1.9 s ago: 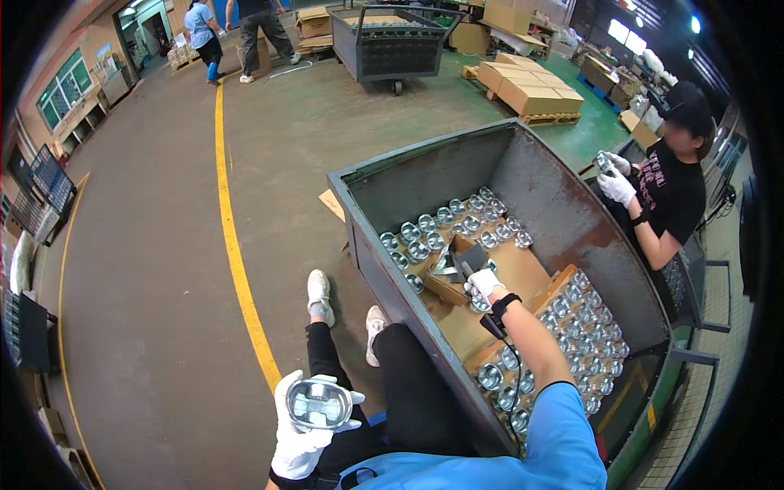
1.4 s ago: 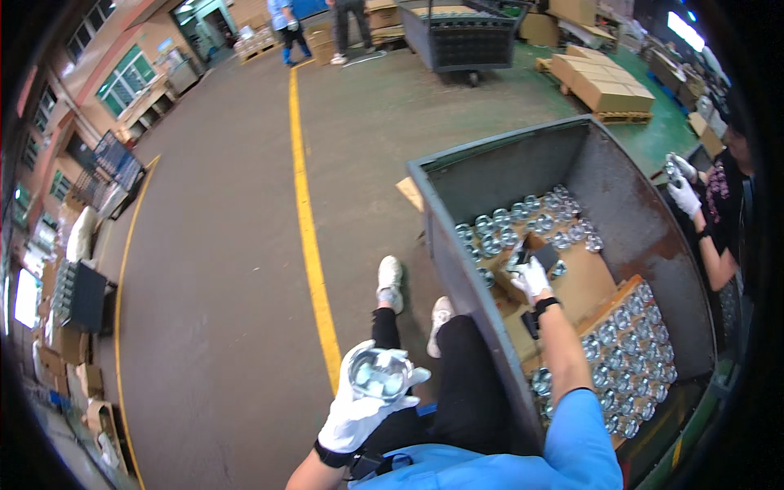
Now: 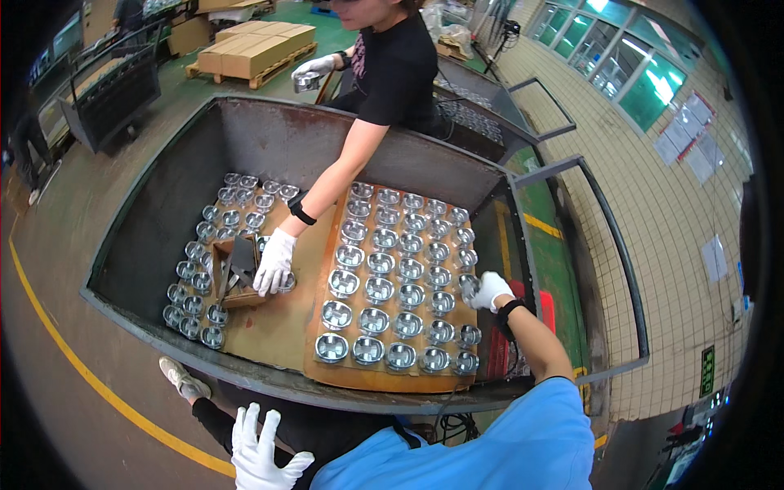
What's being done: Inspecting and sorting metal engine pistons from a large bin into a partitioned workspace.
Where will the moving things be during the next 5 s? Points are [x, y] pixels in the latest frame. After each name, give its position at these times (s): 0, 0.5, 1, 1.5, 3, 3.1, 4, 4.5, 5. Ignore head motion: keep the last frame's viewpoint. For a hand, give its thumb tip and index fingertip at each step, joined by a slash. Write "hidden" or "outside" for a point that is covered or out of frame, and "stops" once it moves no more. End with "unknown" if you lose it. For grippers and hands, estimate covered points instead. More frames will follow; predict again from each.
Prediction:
silver engine piston: [470, 288] [467, 307] [473, 300] hidden hidden hidden hidden hidden hidden
left hand: [304, 455]/[275, 415] [284, 463]/[255, 427] [270, 478]/[237, 450] [267, 487]/[242, 469] [262, 485]/outside stops
right hand: [469, 301]/[481, 288] [464, 318]/[469, 300] [474, 301]/[475, 298] [318, 413]/[315, 374] [209, 447]/[203, 440] [208, 446]/[201, 440] [259, 460]/[256, 447] stops

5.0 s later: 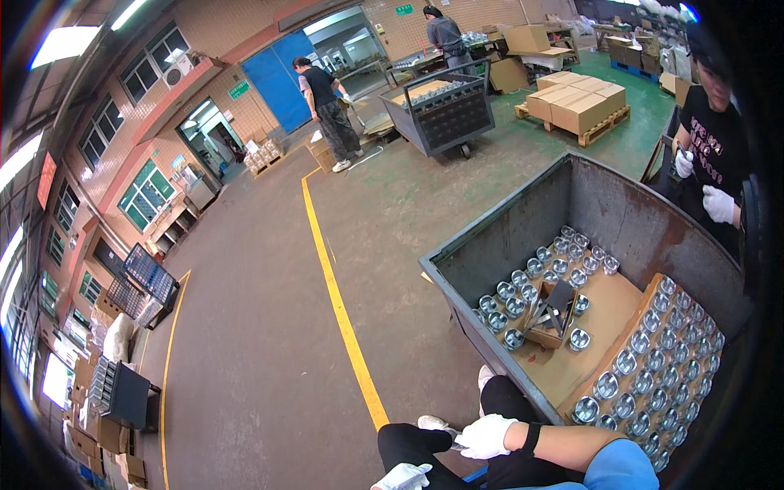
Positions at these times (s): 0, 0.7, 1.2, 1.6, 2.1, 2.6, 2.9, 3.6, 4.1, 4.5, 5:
left hand: [430, 466]/[424, 485] [429, 467]/[424, 485] [429, 466]/[424, 485] [430, 467]/[425, 485] [431, 466]/[426, 484] [434, 464]/[431, 484] [432, 463]/[430, 482] [430, 467]/[425, 485] [433, 466]/[429, 483] [435, 480]/outside [407, 464]/[403, 477]
right hand: [463, 454]/[470, 447] [463, 454]/[471, 447] [463, 454]/[471, 447] [464, 454]/[470, 447] [465, 453]/[470, 445] [471, 455]/[469, 442] [468, 452]/[468, 443] [466, 454]/[466, 444] [466, 403]/[461, 386] [488, 388]/[484, 380] [485, 405]/[493, 411]

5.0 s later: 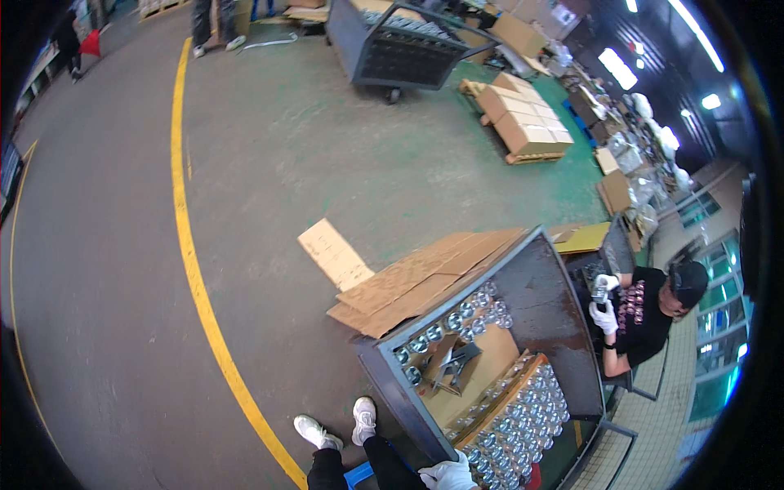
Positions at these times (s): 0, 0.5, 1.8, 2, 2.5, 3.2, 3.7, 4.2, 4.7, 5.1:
yellow divider board with cardboard sheet: [390, 7] [390, 7] [390, 7] [390, 7] [390, 7] [390, 7] [375, 6] outside outside outside
left hand: outside [196, 428]/[201, 431] [254, 67]/[251, 73] [244, 39]/[243, 44] [237, 24]/[231, 28] outside outside/[330, 2] [342, 0]/outside outside outside
right hand: [423, 476]/[425, 475] [397, 442]/[405, 446] [362, 191]/[365, 204] [358, 56]/[357, 66] outside [351, 36]/[350, 39] [351, 36]/[344, 44] [364, 12]/[355, 19] outside/[355, 3] outside

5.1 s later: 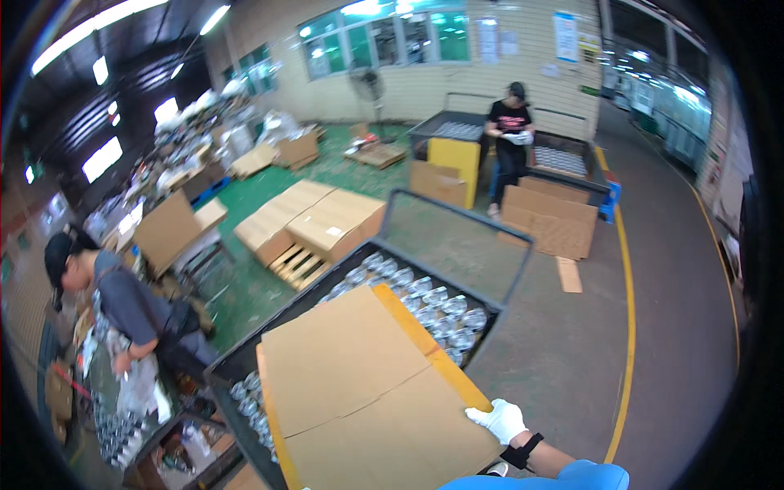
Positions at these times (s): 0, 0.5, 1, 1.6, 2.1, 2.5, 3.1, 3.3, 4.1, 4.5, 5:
yellow divider board with cardboard sheet: [368, 398] [575, 291] [671, 253] [669, 202] [644, 169] [621, 152] [576, 139] [565, 139] [551, 156] stops
left hand: outside [486, 375]/[464, 375] [608, 258]/[597, 264] [636, 214]/[631, 219] [622, 194]/[618, 199] [612, 181]/[609, 186] [582, 167]/[580, 170] [573, 165]/[568, 170] [576, 184]/[573, 187] stops
right hand: [468, 413]/[490, 412] [628, 358]/[624, 375] [683, 308]/[676, 334] [690, 246]/[692, 260] [672, 198]/[675, 207] [644, 167]/[647, 174] [592, 144]/[596, 148] [578, 142]/[582, 147] [567, 159]/[569, 163] [568, 155]/[571, 160] [573, 161]/[572, 162]

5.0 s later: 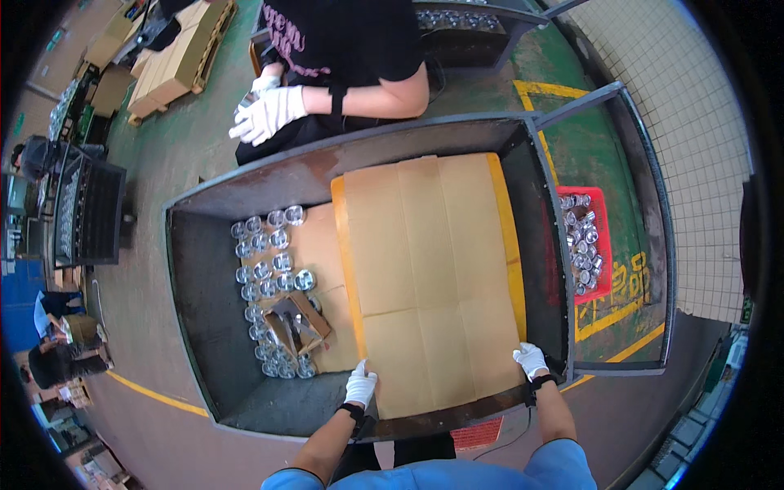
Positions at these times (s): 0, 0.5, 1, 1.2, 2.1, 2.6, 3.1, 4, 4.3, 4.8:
yellow divider board with cardboard sheet: [429, 282] [416, 288] [382, 306] [362, 324] [361, 331] [413, 413] stops
left hand: [372, 373]/[364, 361] [389, 401]/[384, 401] [407, 406]/[402, 404] [404, 391]/[409, 398] [335, 410]/[325, 406] [362, 459]/[354, 460] [392, 472]/[390, 466] [346, 445]/[364, 447] [388, 450]/[399, 448] [378, 474]/[378, 468]
right hand: [513, 354]/[515, 346] [439, 407]/[443, 390] [456, 402]/[452, 388] [457, 392]/[456, 387] [453, 350]/[455, 328] [436, 356]/[435, 343] [366, 412]/[360, 403] [328, 351]/[327, 346] [332, 332]/[335, 326] [329, 376]/[330, 374]

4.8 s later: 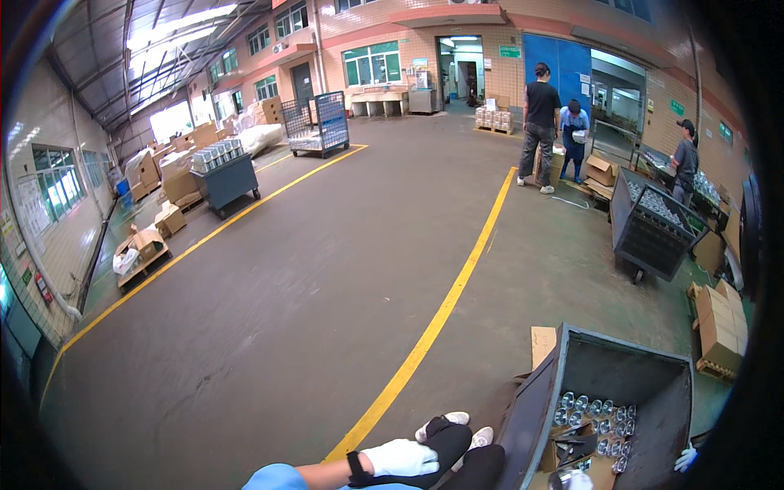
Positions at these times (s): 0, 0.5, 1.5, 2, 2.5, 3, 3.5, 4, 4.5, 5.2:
silver engine piston: hidden [455, 485] [472, 463] [461, 464] [459, 457] [467, 459] [471, 466] [471, 467] [471, 470] [464, 462]
left hand: [435, 470]/[429, 466] outside/[458, 477] [456, 439]/[477, 453] [455, 421]/[489, 441] [435, 415]/[470, 431] [447, 455]/[469, 430] [448, 484]/[462, 428] [444, 478]/[460, 447] [443, 472]/[470, 449] [435, 482]/[467, 433]
right hand: [566, 477]/[557, 474] [482, 476]/[473, 468] [484, 475]/[479, 467] [458, 484]/[482, 461] [457, 474]/[478, 451] [456, 476]/[488, 451] [458, 477]/[483, 459] [461, 480]/[491, 456] [470, 476]/[495, 453] [460, 477]/[476, 457]

